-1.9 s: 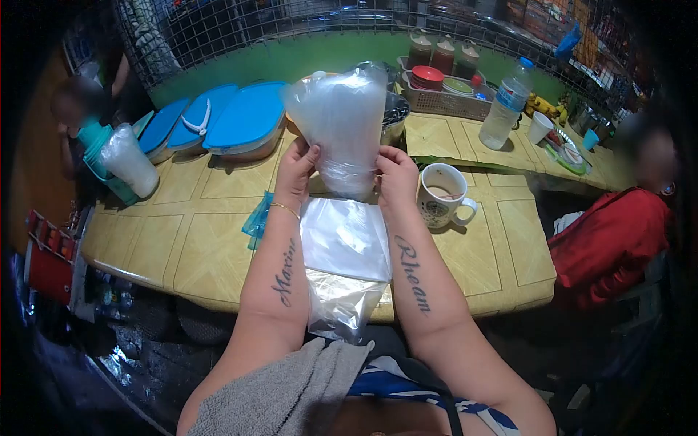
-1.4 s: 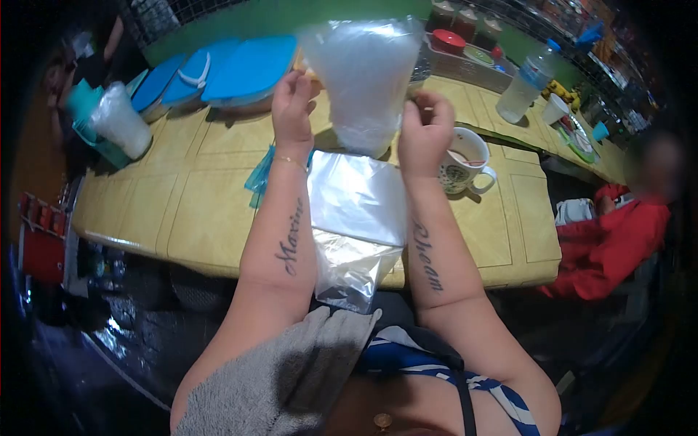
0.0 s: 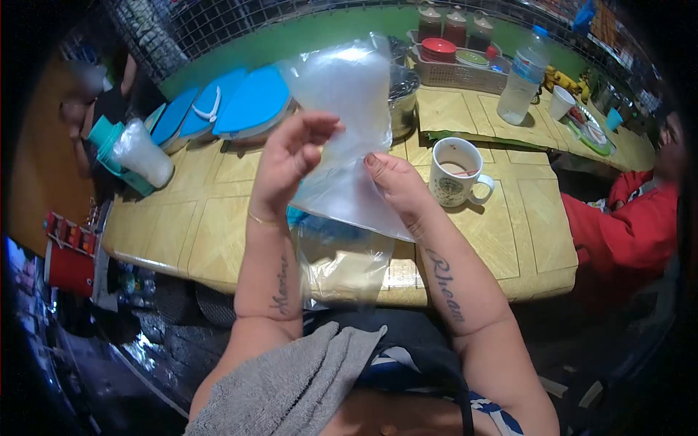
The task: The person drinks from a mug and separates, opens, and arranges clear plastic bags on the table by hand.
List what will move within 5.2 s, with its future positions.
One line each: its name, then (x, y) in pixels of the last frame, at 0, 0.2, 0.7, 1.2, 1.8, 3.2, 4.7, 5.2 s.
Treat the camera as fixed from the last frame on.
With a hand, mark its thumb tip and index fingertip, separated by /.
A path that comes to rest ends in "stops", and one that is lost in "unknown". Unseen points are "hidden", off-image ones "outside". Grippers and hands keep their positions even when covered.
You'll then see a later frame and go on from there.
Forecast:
stack of flat clear plastic bags: (349, 198) (351, 202) (351, 214) (360, 201) (351, 208) (355, 226) stops
clear plastic bag: hidden hidden hidden (345, 180) (322, 189) (365, 143) (345, 64) (289, 88)
left hand: (316, 153)/(333, 117) (339, 154)/(336, 124) (342, 147)/(335, 150) (319, 132)/(327, 135) (282, 128)/(287, 132) (270, 65)/(281, 49) (385, 157)/(400, 134) (182, 73)/(242, 16)
right hand: (366, 156)/(355, 172) (362, 160)/(348, 175) (349, 186)/(359, 146) (368, 170)/(369, 172) (380, 162)/(379, 121) (447, 61)/(436, 44) (424, 37)/outside (399, 10)/outside

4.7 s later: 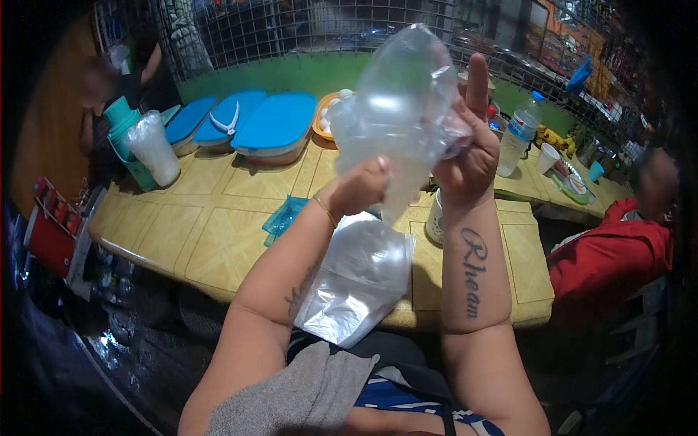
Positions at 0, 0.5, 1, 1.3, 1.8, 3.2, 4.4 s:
clear plastic bag: (398, 114) (360, 125) (357, 90) (369, 107) (369, 138) (380, 144) (380, 144)
clear plastic bag: (344, 307) (344, 307) (344, 307) (344, 307) (344, 307) (344, 296) (366, 234)
left hand: (405, 193)/(417, 176) (277, 81)/(324, 49) (308, 95)/(326, 87) (321, 121)/(329, 119) (336, 154)/(341, 148) (325, 310)/(327, 304) (316, 217)/(314, 214)
right hand: (464, 110)/(470, 58) (442, 79)/(432, 53) (443, 110)/(427, 103) (423, 150)/(409, 144) (400, 168)/(400, 164) (411, 186)/(421, 176) (367, 243)/(366, 213)

